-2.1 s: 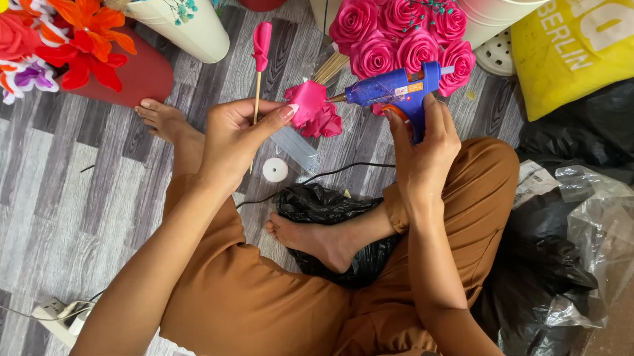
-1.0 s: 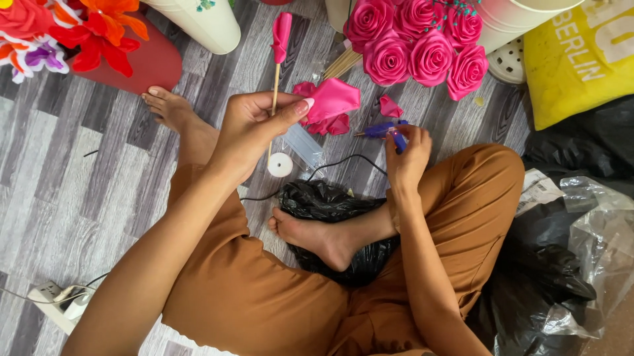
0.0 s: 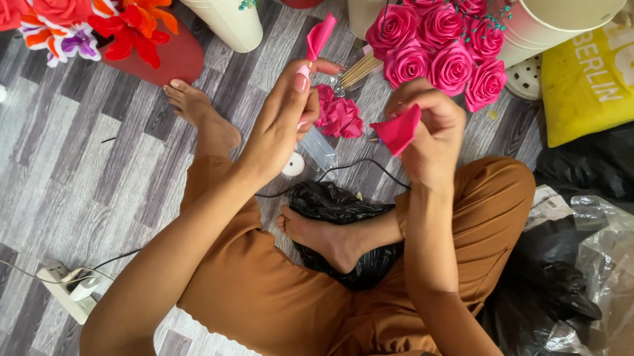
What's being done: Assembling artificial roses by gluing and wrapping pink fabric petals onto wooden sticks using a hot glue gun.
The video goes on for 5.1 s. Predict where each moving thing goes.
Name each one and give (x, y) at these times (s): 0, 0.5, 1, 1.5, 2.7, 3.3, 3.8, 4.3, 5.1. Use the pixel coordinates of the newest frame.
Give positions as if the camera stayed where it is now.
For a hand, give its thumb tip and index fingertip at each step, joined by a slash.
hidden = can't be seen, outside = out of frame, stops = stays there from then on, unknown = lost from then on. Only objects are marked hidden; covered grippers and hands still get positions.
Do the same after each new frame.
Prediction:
wooden stick with pink rosebud: (317, 45) (362, 111) (390, 178) (390, 197) (389, 232) (386, 231) (391, 219) (388, 217) (386, 206)
pink satin petal: (398, 130) (384, 164) (367, 206) (364, 225) (369, 254) (373, 244) (378, 227) (379, 223) (377, 210)
left hand: (306, 80)/(338, 76) (351, 142)/(359, 139) (363, 216)/(355, 182) (363, 160)/(343, 186) (366, 234)/(339, 202) (343, 182)/(327, 207) (367, 181)/(334, 192) (366, 190)/(342, 185) (365, 195)/(350, 184)
right hand: (401, 114)/(402, 113) (419, 179)/(433, 171) (404, 215)/(423, 205) (400, 227)/(419, 218) (397, 249)/(421, 234) (402, 214)/(390, 202) (410, 205)/(402, 197) (404, 209)/(391, 203) (405, 210)/(387, 205)

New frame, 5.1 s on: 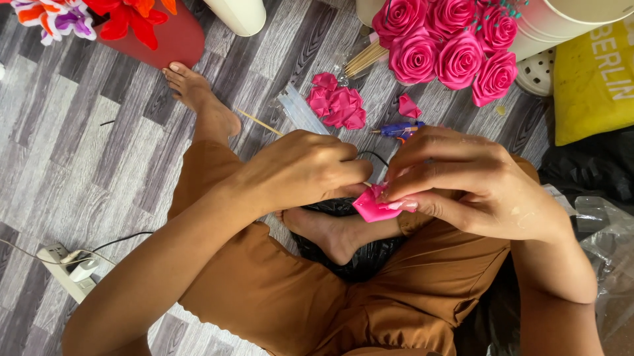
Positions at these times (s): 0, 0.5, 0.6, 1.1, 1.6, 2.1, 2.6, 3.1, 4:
wooden stick with pink rosebud: (384, 201) (395, 214) (396, 217) (404, 231) (413, 243) (411, 212) (408, 170) (405, 194) (404, 201)
pink satin petal: (374, 206) (382, 223) (383, 225) (397, 235) (405, 247) (404, 215) (403, 170) (398, 194) (397, 201)
left hand: (364, 188)/(349, 176) (372, 202)/(365, 200) (376, 209)/(373, 203) (381, 229)/(363, 210) (390, 236)/(381, 223) (389, 209)/(401, 208) (392, 176)/(402, 175) (385, 191)/(400, 189) (379, 187)/(391, 190)
right hand: (403, 207)/(385, 201) (411, 244)/(392, 222) (411, 249)/(393, 227) (425, 255)/(406, 250) (409, 254)/(418, 259) (403, 226)/(408, 231) (444, 233)/(422, 214) (413, 159)/(382, 149) (404, 208)/(394, 172)

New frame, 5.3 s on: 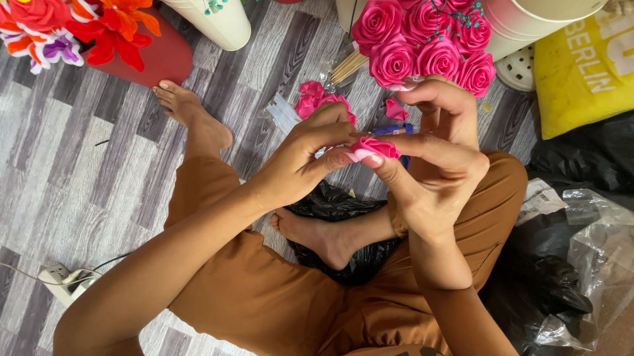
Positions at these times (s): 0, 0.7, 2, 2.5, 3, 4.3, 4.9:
wooden stick with pink rosebud: (374, 150) (372, 154) (374, 192) (317, 125) (294, 109) (327, 95) (281, 53)
pink satin petal: hidden hidden hidden hidden hidden (363, 107) (338, 78)
left hand: (357, 152)/(367, 156) (347, 160)/(382, 146) (365, 193)/(384, 181) (329, 136)/(344, 126) (317, 111)/(306, 132) (338, 105)/(324, 125) (323, 91)/(322, 86)
right hand: (364, 155)/(374, 138) (381, 171)/(387, 137) (381, 221)/(379, 169) (407, 108)/(410, 97) (351, 117)/(360, 112) (396, 109)/(383, 109) (390, 148)/(411, 142)

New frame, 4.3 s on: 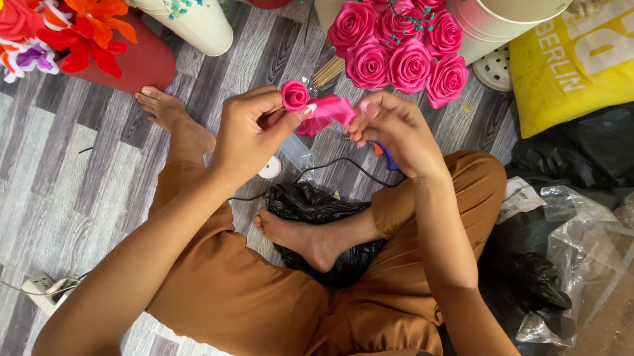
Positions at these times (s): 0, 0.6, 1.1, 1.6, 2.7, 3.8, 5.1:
blue hot glue gun: (386, 153) (379, 135) (390, 104) (373, 97) (380, 96) (393, 92) (348, 139)
wooden stick with pink rosebud: (294, 97) (249, 57) (263, 72) (274, 78) (269, 78) stops
pink satin petal: (333, 109) (308, 81) (315, 91) (317, 93) (311, 97) (311, 99) (343, 130)
left hand: (306, 107)/(293, 127) (292, 94)/(293, 88) (296, 100)/(295, 98) (300, 107)/(299, 105) (298, 108)/(297, 108) (292, 109)/(293, 107) (306, 133)/(317, 133)
right hand: (367, 110)/(356, 110) (374, 149)/(395, 143) (381, 124)/(396, 120) (367, 116)/(393, 105) (374, 114)/(401, 102) (384, 111)/(412, 98) (317, 129)/(334, 109)

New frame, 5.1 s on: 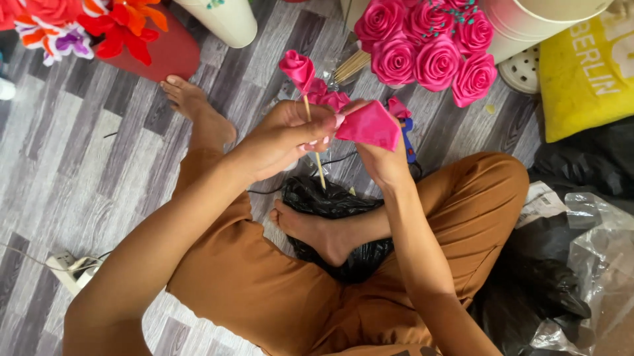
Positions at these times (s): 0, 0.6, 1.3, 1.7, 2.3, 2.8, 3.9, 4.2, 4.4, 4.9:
wooden stick with pink rosebud: (299, 73) (311, 85) (299, 56) (338, 117) (354, 157) (358, 182) (356, 208) (356, 205) (358, 205) (363, 209)
pink satin petal: (369, 127) (378, 153) (384, 119) (348, 170) (342, 192) (338, 199) (340, 216) (341, 212) stops
left hand: (332, 128)/(342, 129) (341, 145)/(352, 149) (304, 98)/(334, 107) (329, 169)/(347, 152) (341, 162)/(343, 166) (340, 158)/(324, 176) (324, 171)/(306, 181) (323, 168)/(306, 180) (332, 169)/(309, 177) (331, 160)/(322, 177)
right hand: (342, 125)/(359, 107) (359, 155)/(351, 124) (406, 121)/(413, 111) (383, 180)/(390, 168) (391, 195)/(390, 183) (384, 206)/(388, 191) (380, 194)/(366, 175) (377, 189)/(371, 181) (372, 188)/(368, 184) (374, 196)/(365, 193)

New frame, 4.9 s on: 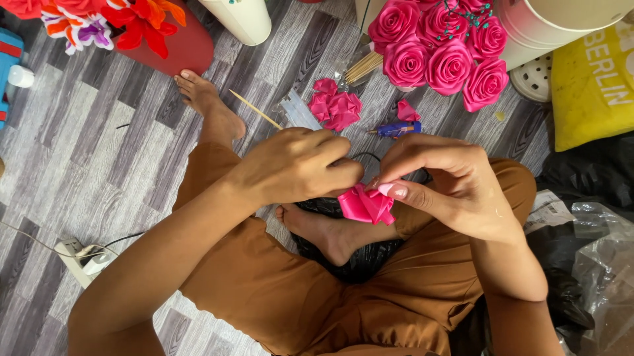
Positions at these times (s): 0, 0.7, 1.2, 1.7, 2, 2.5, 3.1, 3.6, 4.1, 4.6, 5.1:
wooden stick with pink rosebud: (374, 204) (386, 218) (388, 224) (390, 225) (390, 231) (392, 231) (405, 206) (403, 186) (408, 162) (407, 147) (405, 133)
pink satin petal: (359, 205) (374, 219) (376, 223) (379, 225) (382, 232) (383, 231) (397, 208) (395, 189) (401, 166) (400, 150) (399, 135)
left hand: (344, 155)/(334, 171) (373, 203)/(367, 192) (374, 210)/(371, 196) (376, 214)/(372, 198) (377, 207)/(364, 200) (372, 222)/(357, 194) (384, 196)/(404, 176) (383, 178)/(400, 156) (379, 156)/(392, 139) (377, 147)/(388, 131) (376, 134)/(383, 124)
right hand: (388, 191)/(379, 188) (398, 232)/(392, 209) (393, 235)/(386, 215) (395, 232)/(392, 222) (393, 235)/(393, 231) (396, 231)/(392, 230) (428, 209)/(408, 200) (397, 218)/(442, 189) (389, 165)/(430, 185) (386, 154)/(416, 164) (385, 142)/(415, 150)

